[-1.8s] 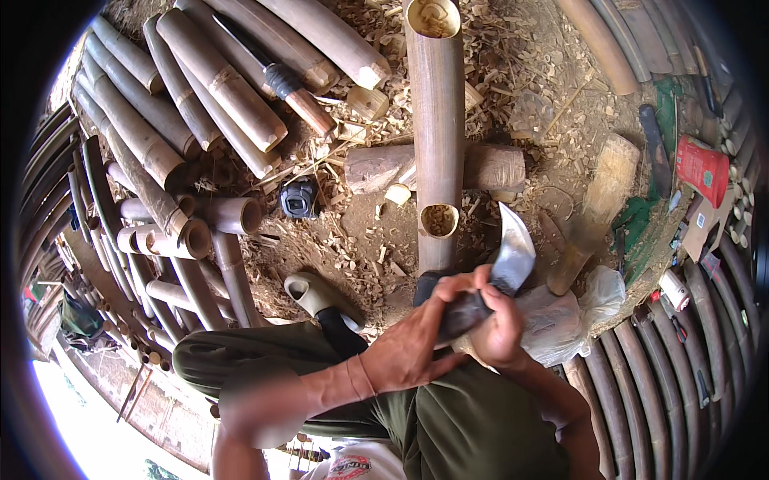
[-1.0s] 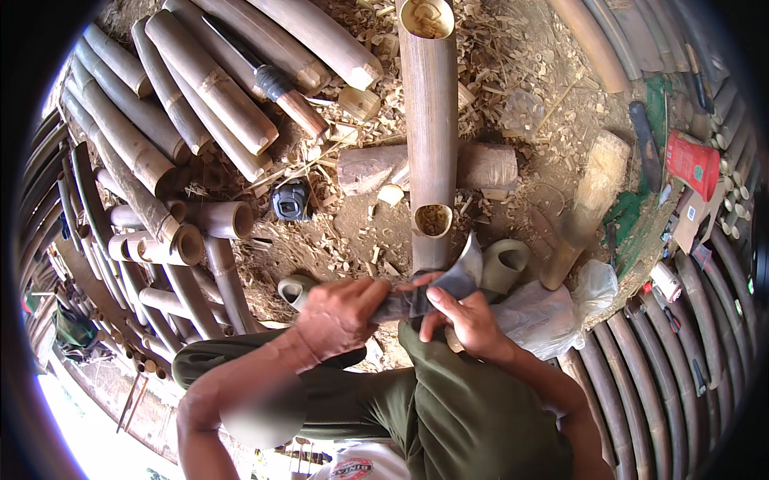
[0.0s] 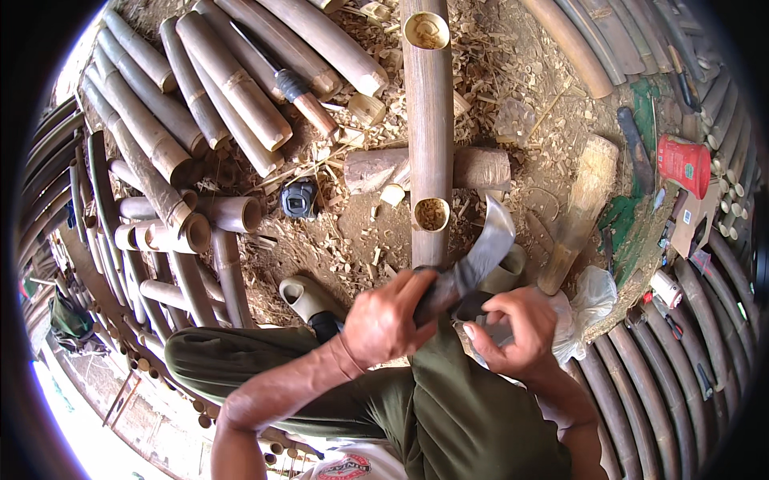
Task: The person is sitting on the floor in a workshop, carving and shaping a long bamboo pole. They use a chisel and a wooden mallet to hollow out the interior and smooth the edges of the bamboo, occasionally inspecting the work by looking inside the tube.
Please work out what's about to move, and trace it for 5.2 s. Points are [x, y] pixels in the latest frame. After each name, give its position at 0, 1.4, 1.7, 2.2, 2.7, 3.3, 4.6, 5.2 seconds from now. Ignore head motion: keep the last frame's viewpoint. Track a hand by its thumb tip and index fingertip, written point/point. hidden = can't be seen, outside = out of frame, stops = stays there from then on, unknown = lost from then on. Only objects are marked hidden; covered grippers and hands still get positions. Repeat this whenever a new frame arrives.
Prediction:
curved knife with dark handle: [457, 278] [506, 229] [436, 310] [436, 307] [432, 290] [489, 192] [520, 85] [520, 85]
long bamboo pole with carved holes: [430, 130] [432, 130] [430, 131] [425, 135] [421, 134] [418, 133] [416, 146] [416, 146]
short bamboo tube: [327, 40] [327, 40] [327, 40] [327, 40] [327, 40] [327, 40] [327, 40] [350, 200]
left hand: [428, 321]/[432, 276] [446, 241]/[431, 212] [430, 242]/[434, 214] [435, 239]/[435, 213] [432, 226]/[436, 218] [445, 213]/[435, 218] [379, 77]/[391, 57] [292, 159]/[284, 116]
right hand: [473, 327]/[489, 307] [482, 228]/[482, 221] [433, 325]/[432, 308] [437, 319]/[434, 303] [428, 291]/[431, 285] [472, 176]/[474, 176] [498, 210]/[524, 178] [361, 297]/[360, 251]

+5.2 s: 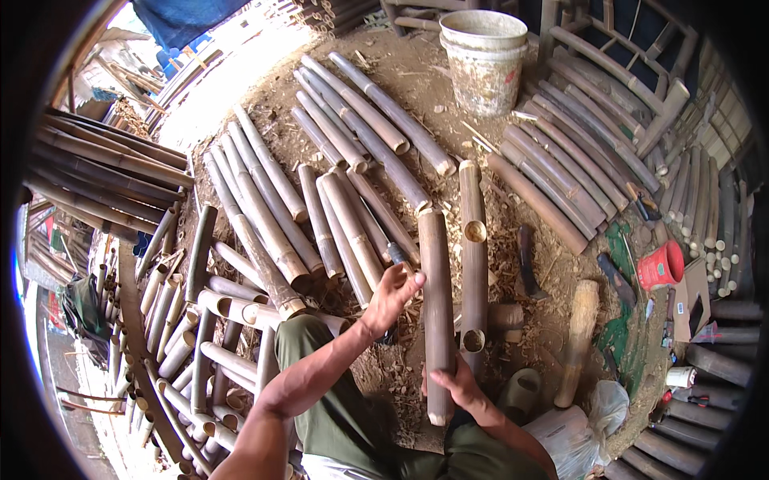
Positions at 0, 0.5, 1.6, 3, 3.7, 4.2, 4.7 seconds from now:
curved knife with dark handle: [526, 262] [526, 262] [526, 262] [526, 262] [526, 262] [571, 282] [625, 308]
short bamboo tube: [437, 312] [465, 294] [519, 332] [549, 322] [477, 312] [443, 348] [464, 331]
wooden club mallet: [578, 342] [578, 342] [587, 338] [659, 289] [597, 327] [571, 321] [571, 321]
left hand: [422, 278]/[404, 266] [490, 265]/[473, 239] [535, 363]/[536, 303] [538, 354]/[544, 296] [509, 349]/[509, 315] [495, 360]/[498, 330] [508, 368]/[512, 310]
right hand: [432, 375]/[432, 352] [443, 386]/[486, 352] [572, 360]/[592, 347] [555, 452]/[630, 360] [579, 353]/[609, 333] [519, 250]/[537, 223] [604, 314]/[614, 307]

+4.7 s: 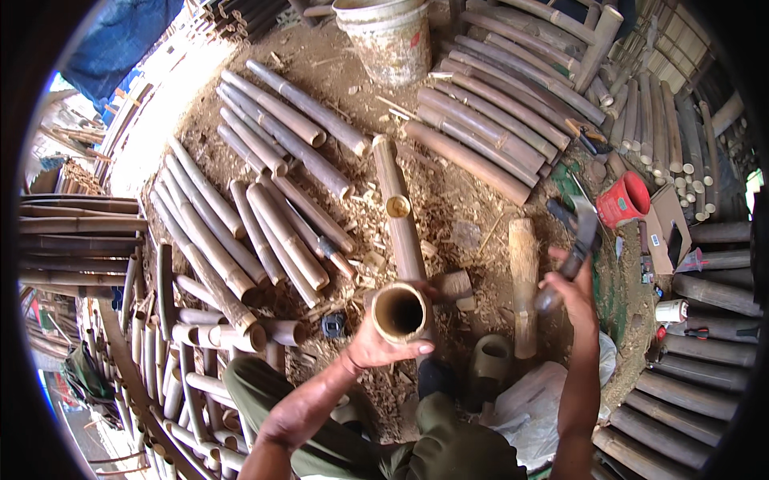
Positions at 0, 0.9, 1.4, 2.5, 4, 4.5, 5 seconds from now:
curved knife with dark handle: [573, 258] [514, 310] [458, 249] stops
long bamboo pole with carved holes: [406, 246] [406, 246] [401, 250] [396, 248] [422, 279] [439, 303] [423, 281]
short bamboo tube: [405, 312] [454, 303] [469, 304] [475, 342] [341, 208] stops
left hand: [434, 353]/[427, 289] [412, 360]/[405, 280] [440, 331]/[430, 300] [445, 338]/[436, 307] [447, 347]/[425, 340] [448, 370]/[432, 369] [435, 320]/[430, 318]
right hand: [551, 268]/[562, 258] [508, 311]/[511, 302] [453, 363]/[437, 267] [400, 392]/[425, 330] [458, 340]/[474, 329] [461, 348]/[473, 340] [443, 353]/[451, 347]

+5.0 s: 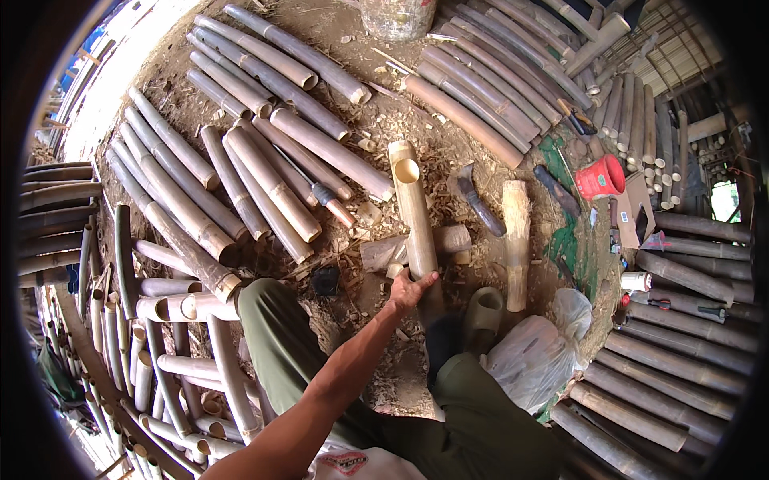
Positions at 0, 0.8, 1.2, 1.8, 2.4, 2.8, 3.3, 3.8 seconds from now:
curved knife with dark handle: [478, 203] [476, 194] [511, 208] [461, 259] [509, 234] [468, 211] stops
blue-handled chisel: [565, 271] [565, 271] [565, 271] [565, 271] [565, 271] [565, 271] [565, 286] [648, 197]
left hand: [435, 272]/[423, 272] [440, 280]/[416, 282] [405, 270]/[423, 244] [393, 271]/[430, 256] [378, 283]/[395, 263] [435, 310]/[444, 287] [432, 314]/[440, 292] [436, 312]/[443, 300]
right hand: [436, 308]/[442, 302] [474, 213]/[484, 198] [510, 227]/[508, 224] [466, 272]/[460, 264] [502, 238]/[507, 236] [480, 213]/[485, 196] [571, 313]/[578, 305] [644, 205]/[650, 213]

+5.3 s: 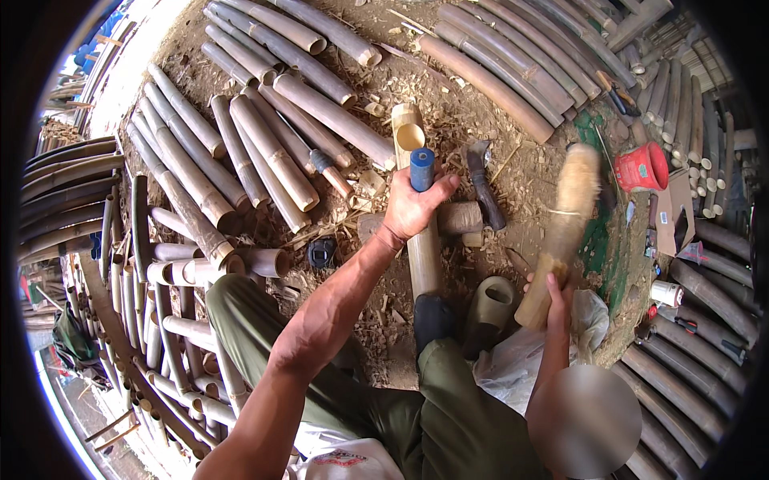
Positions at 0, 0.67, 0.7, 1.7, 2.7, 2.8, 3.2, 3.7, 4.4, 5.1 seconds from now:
wooden club mallet: [561, 238] [647, 262] [646, 261] [544, 102] [557, 97] [685, 117] [558, 146] [514, 327] [510, 334] [502, 332]
blue-handled chisel: [421, 180] [429, 189] [428, 189] [420, 179] [442, 179] [455, 181] [438, 177] [440, 291] [454, 308] [454, 284]
left hand: [457, 179]/[442, 190] [455, 194]/[450, 198] [455, 194]/[449, 198] [449, 183]/[444, 190] [457, 185]/[457, 188] [464, 185]/[464, 188] [452, 172]/[449, 181] [449, 299]/[454, 285] [463, 321]/[463, 313] [467, 307]/[471, 296]
right hand: [547, 276]/[552, 261] [608, 356]/[604, 271] [604, 356]/[603, 270] [549, 196]/[584, 83] [602, 185]/[624, 102] [644, 115]/[684, 66] [554, 237]/[592, 167] [492, 371]/[485, 365] [481, 377]/[482, 368] [465, 414]/[501, 385]

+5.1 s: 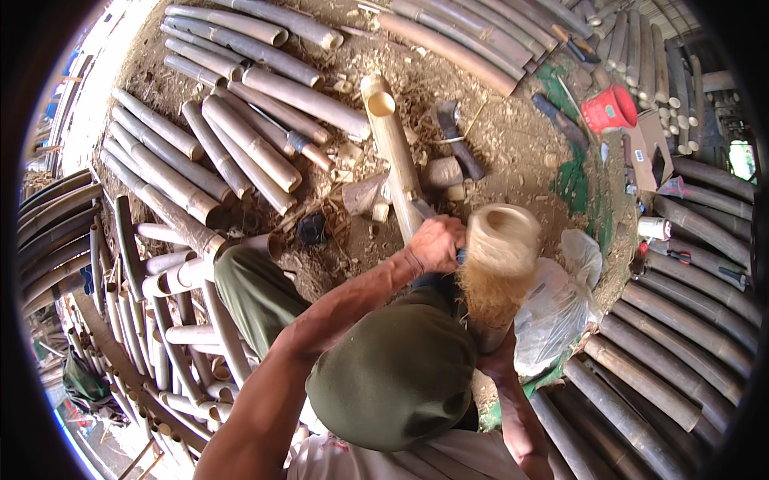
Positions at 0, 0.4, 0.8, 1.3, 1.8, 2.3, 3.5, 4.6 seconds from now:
wooden club mallet: [497, 278] [502, 278] [607, 293] [589, 374] [491, 280] [607, 271] outside [612, 114]
blue-handled chisel: [442, 236] [446, 243] [445, 253] [451, 244] [434, 243] [363, 160] [383, 138] [392, 154]
left hand: [460, 262]/[461, 250] [455, 265]/[462, 250] [456, 275]/[457, 265] [462, 258]/[461, 246] [455, 257]/[455, 241] [387, 141]/[389, 155] [403, 134]/[404, 150] [415, 141]/[414, 155]
right hand: [478, 368]/[507, 333] [462, 347]/[494, 317] [506, 368]/[539, 336] [499, 367]/[525, 328] [472, 353]/[501, 317] [515, 349]/[540, 304] unknown

